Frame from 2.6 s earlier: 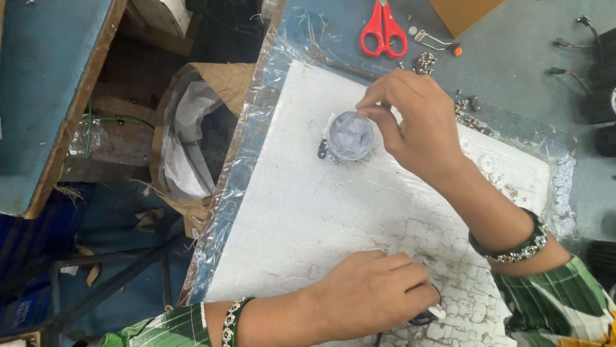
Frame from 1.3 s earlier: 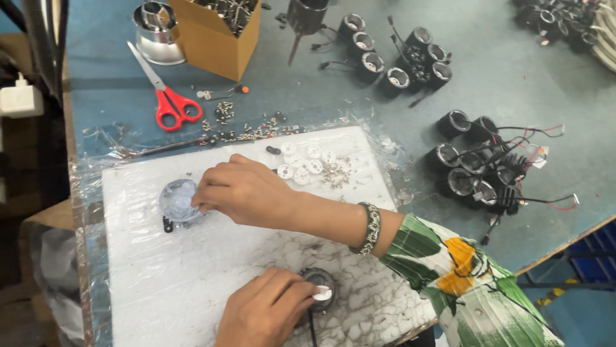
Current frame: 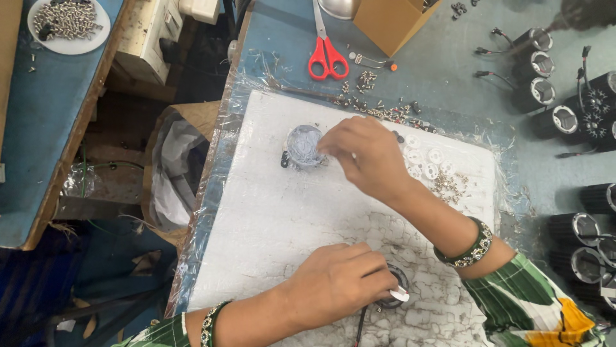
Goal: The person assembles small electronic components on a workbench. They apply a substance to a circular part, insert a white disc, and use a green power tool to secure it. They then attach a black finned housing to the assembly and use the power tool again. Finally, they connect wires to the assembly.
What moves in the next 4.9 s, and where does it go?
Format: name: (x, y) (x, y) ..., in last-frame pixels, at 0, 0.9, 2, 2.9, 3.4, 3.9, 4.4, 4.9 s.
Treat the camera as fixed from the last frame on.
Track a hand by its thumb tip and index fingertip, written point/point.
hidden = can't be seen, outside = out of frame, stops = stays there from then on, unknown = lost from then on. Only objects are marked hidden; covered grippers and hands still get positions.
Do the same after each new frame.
small flat paste applicator strip: (318, 154) (324, 156) (332, 133) (364, 131) (338, 136) (355, 124) (456, 253) (408, 304)
white round LED disc: (399, 294) (399, 296) (397, 289) (398, 288) (400, 288) (400, 289) (391, 294) (389, 302)
left hand: (384, 300)/(385, 287) (384, 299)/(384, 287) (384, 293)/(383, 282) (386, 294)/(384, 282) (384, 292)/(385, 281) (387, 294)/(385, 282) (372, 294)/(378, 288) (366, 299)/(377, 294)
right hand: (333, 144)/(326, 145) (339, 138)/(334, 134) (351, 133)/(350, 127) (386, 133)/(383, 128) (358, 134)/(355, 127) (379, 126)/(375, 122) (480, 262)/(480, 255) (430, 311)/(436, 309)

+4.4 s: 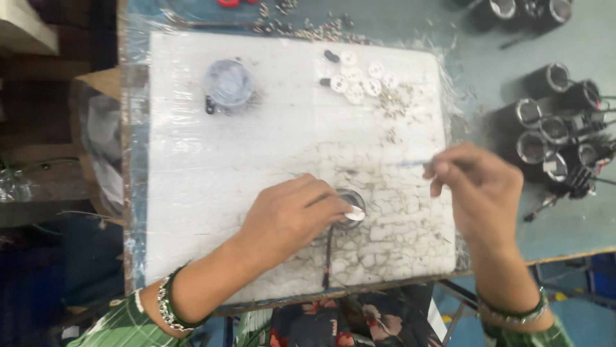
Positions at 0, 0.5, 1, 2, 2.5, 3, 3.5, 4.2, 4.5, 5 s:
small flat paste applicator strip: (414, 164) (378, 221) (371, 222) (378, 222) (378, 221) (385, 172) (331, 142) (250, 97) stops
white round LED disc: (355, 214) (353, 221) (354, 222) (357, 226) (358, 228) (361, 227) (369, 223) (359, 221) (342, 223) (333, 223)
left hand: (338, 219)/(342, 211) (333, 224)/(341, 217) (341, 228)/(341, 218) (344, 232)/(340, 224) (342, 232)/(341, 223) (347, 233)/(345, 224) (353, 233)/(352, 219) (345, 227)/(343, 219) (329, 232)/(331, 222) (320, 231)/(322, 218)
right hand: (436, 166)/(435, 160) (398, 222)/(401, 219) (395, 222)/(396, 222) (409, 222)/(404, 221) (401, 225)/(405, 218) (407, 173)/(404, 169) (280, 82)/(261, 80) (367, 169)/(357, 157) (356, 232)/(354, 209) (336, 228)/(339, 214)

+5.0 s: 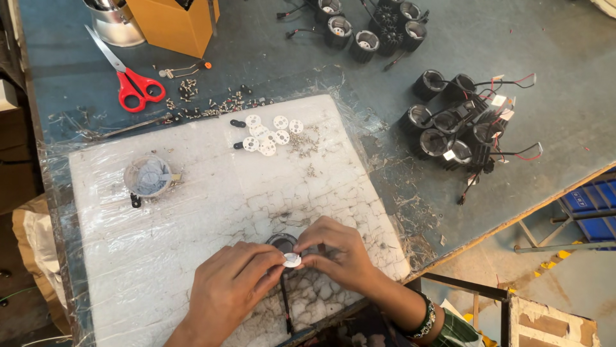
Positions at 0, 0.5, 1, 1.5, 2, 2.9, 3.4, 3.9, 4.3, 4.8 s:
white round LED disc: (292, 260) (300, 257) (301, 262) (306, 268) (306, 251) (298, 239) (297, 238) (291, 242) (292, 245) (293, 247)
left hand: (280, 272)/(276, 259) (286, 266)/(279, 258) (284, 264)/(281, 257) (286, 271)/(288, 256) (294, 258)/(288, 246) (292, 248)/(284, 244) (293, 246)/(284, 244) (287, 257)/(284, 237) (291, 260)/(285, 242) (279, 253)/(281, 247)
right hand: (298, 263)/(296, 249) (310, 259)/(315, 249) (309, 260)/(316, 250) (312, 267)/(316, 258) (318, 242)/(318, 239) (310, 240)/(309, 238) (308, 237)/(305, 241) (301, 239)/(300, 242) (308, 249)/(308, 227) (297, 272)/(300, 219)

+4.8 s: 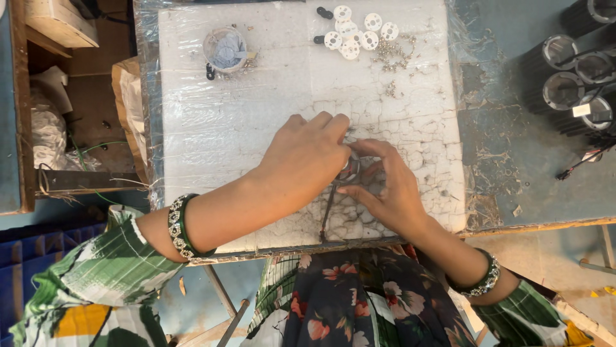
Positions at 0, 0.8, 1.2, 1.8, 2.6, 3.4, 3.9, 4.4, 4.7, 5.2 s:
white round LED disc: (345, 166) (319, 170) (327, 171) (338, 173) (345, 174) (345, 195) (346, 193) (362, 177) (356, 181) (366, 181)
black cylindrical housing with cable: (347, 167) (322, 172) (320, 171) (338, 174) (344, 174) (344, 195) (345, 193) (360, 176) (352, 180) (364, 181)
left hand: (329, 167)/(333, 162) (292, 203)/(304, 172) (289, 191)/(298, 168) (328, 199)/(331, 173) (337, 200)/(337, 172) (332, 218)/(332, 195) (341, 218)/(337, 193) (354, 204)/(350, 177) (345, 207)/(343, 182) (351, 212)/(362, 176)
right hand: (340, 192)/(359, 141) (317, 199)/(335, 147) (311, 203)/(322, 173) (361, 227)/(354, 220) (356, 233)/(342, 221) (343, 234)/(367, 175) outside (438, 142)/(430, 124) (415, 155)/(411, 143) (362, 219)/(396, 148)

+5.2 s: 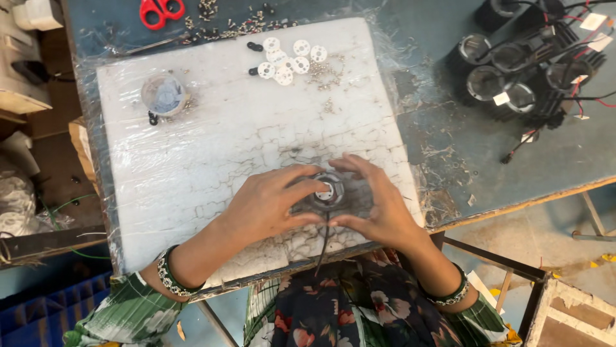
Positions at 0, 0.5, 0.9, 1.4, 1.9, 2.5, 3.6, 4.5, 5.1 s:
left hand: (317, 223)/(322, 186) (255, 131)/(292, 152) (254, 129)/(285, 150) (246, 125)/(279, 140) (247, 127)/(280, 137) (246, 124)/(277, 136) (285, 132)/(294, 134) unknown
right hand: (329, 228)/(345, 154) (345, 202)/(362, 147) (344, 199)/(355, 157) (381, 178)/(372, 193) (367, 184)/(363, 173) (364, 183)/(361, 173) (309, 320)/(312, 308) (341, 313)/(341, 301) (429, 174)/(392, 157)

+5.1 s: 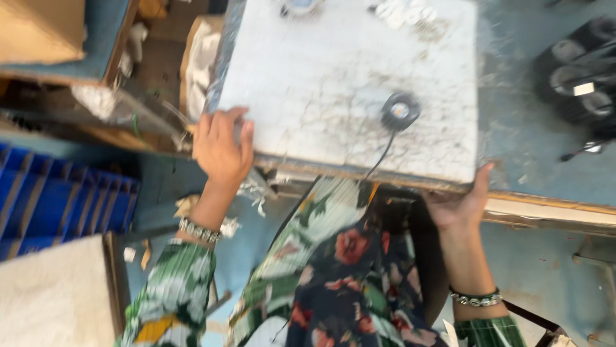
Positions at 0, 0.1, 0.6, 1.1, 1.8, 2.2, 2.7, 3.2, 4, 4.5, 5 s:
off-white cloth rag: hidden hidden hidden hidden hidden hidden (534, 8) (534, 8) (457, 76) (438, 117) (454, 91)
left hand: (253, 120)/(247, 109) (259, 120)/(254, 108) (264, 125)/(258, 114) (162, 129)/(184, 108) (195, 92)/(170, 84) (216, 102)/(187, 94) (220, 98)/(198, 91) (243, 69)/(216, 42) (458, 25)/(483, 51) (455, 48)/(490, 90) (410, 12)/(425, 14)
right hand: (495, 167)/(457, 151) (493, 165)/(457, 151) (498, 171)/(466, 152) (504, 174)/(463, 148) (509, 176)/(463, 148) (517, 177)/(463, 149) (489, 169)/(450, 151) (533, 107)/(535, 98) (488, 59)/(497, 38) (495, 91)/(477, 86) (539, 24)/(536, 19)

